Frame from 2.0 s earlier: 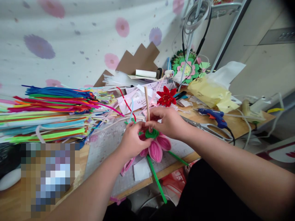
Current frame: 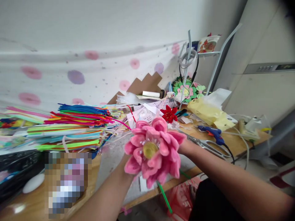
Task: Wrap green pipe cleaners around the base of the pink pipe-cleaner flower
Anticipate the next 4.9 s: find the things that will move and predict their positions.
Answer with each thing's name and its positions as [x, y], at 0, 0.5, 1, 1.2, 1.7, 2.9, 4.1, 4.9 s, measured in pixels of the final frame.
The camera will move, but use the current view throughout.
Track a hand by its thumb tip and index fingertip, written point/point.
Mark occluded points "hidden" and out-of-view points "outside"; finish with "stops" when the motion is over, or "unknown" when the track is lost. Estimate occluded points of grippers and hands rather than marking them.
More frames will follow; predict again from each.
pink pipe-cleaner flower on a wooden stick: [153, 150] [144, 118] [142, 119] [136, 123] [132, 128] [152, 127] [166, 124] [165, 125]
right hand: [158, 142]/[158, 145] [155, 142]/[150, 147] [157, 154]/[148, 160] [152, 158]/[143, 166] [150, 163]/[143, 174] [152, 185]/[153, 189] [155, 189]/[157, 185] [152, 187]/[158, 183]

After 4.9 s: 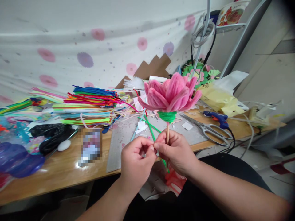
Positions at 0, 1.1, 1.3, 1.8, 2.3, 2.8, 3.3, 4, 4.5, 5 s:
pink pipe-cleaner flower on a wooden stick: [169, 98] [162, 102] [168, 100] [167, 98] [161, 98] [168, 99] [171, 95] [178, 95] [169, 99] [147, 112]
left hand: [153, 145]/[154, 149] [148, 143]/[148, 144] [148, 141]/[149, 145] [152, 143]/[154, 156] [143, 138]/[147, 158] [147, 129]/[150, 146] [148, 132]/[150, 147] [154, 137]/[154, 155] [144, 128]/[146, 142] [147, 129]/[154, 137]
right hand: [153, 145]/[159, 145] [156, 142]/[152, 145] [159, 139]/[155, 142] [161, 139]/[152, 140] [159, 143]/[150, 139] [149, 140]/[150, 140] [151, 138]/[151, 136] [155, 143]/[157, 139] [154, 145]/[158, 145] [154, 149]/[152, 164]

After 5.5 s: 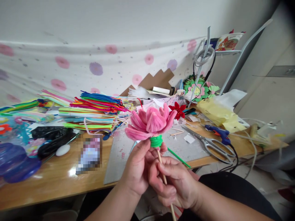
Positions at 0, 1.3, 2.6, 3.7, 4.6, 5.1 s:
pink pipe-cleaner flower on a wooden stick: [152, 125] [144, 124] [117, 127] [134, 130] [134, 131] [137, 132]
green pipe cleaner: [172, 153] [172, 153] [179, 119] [154, 140] [151, 143] [152, 143]
left hand: [150, 138]/[156, 143] [155, 144]/[157, 144] [113, 136]/[122, 156] [132, 141]/[132, 153] [131, 139]/[134, 157] [134, 142]/[147, 151]
right hand: [158, 161]/[156, 185] [157, 153]/[151, 170] [182, 126]/[182, 125] [163, 141]/[165, 145] [160, 144]/[160, 149] [152, 144]/[156, 152]

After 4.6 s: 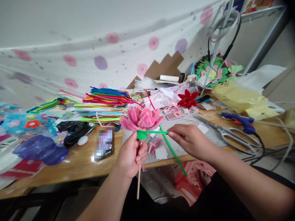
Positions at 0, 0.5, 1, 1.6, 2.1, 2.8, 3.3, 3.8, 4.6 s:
pink pipe-cleaner flower on a wooden stick: [142, 121] [144, 122] [175, 158] [150, 135] [150, 131] [151, 129] [165, 154] [149, 134] [149, 126]
green pipe cleaner: [159, 132] [156, 133] [160, 136] [149, 139] [153, 142] [158, 145] [151, 139] [146, 142] [151, 140]
left hand: [139, 129]/[143, 146] [142, 132]/[155, 140] [162, 158]/[154, 159] [143, 141]/[138, 145] [143, 132]/[138, 144] [143, 132]/[136, 153] [157, 156]/[149, 162] [147, 140]/[146, 149] [144, 132]/[145, 156]
right hand: [169, 133]/[170, 139] [160, 134]/[165, 142] [165, 129]/[164, 132] [164, 147]/[161, 151] [169, 156]/[157, 152] [165, 150]/[167, 156] [155, 131]/[153, 134] [150, 151]/[153, 155] [161, 147]/[159, 147]

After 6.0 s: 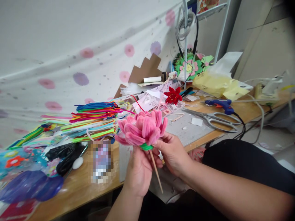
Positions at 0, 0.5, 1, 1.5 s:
pink pipe-cleaner flower on a wooden stick: [142, 131] [146, 126] [139, 126] [124, 137]
green pipe cleaner: [147, 147] [148, 141] [143, 142] [128, 154]
left hand: [137, 141]/[153, 144] [143, 135]/[152, 149] [136, 136]/[149, 145] [120, 151]/[132, 158]
right hand: [151, 141]/[151, 142] [150, 137]/[154, 135] [146, 137]/[147, 138] [127, 148]/[132, 150]

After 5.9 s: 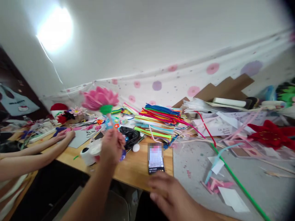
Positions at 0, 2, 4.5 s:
pink pipe-cleaner flower on a wooden stick: [102, 101] [254, 154] outside
left hand: [117, 129]/[117, 133] [246, 145]/[242, 151] [255, 145]/[252, 140]
right hand: [153, 194]/[144, 186] [249, 153]/[243, 146] unknown

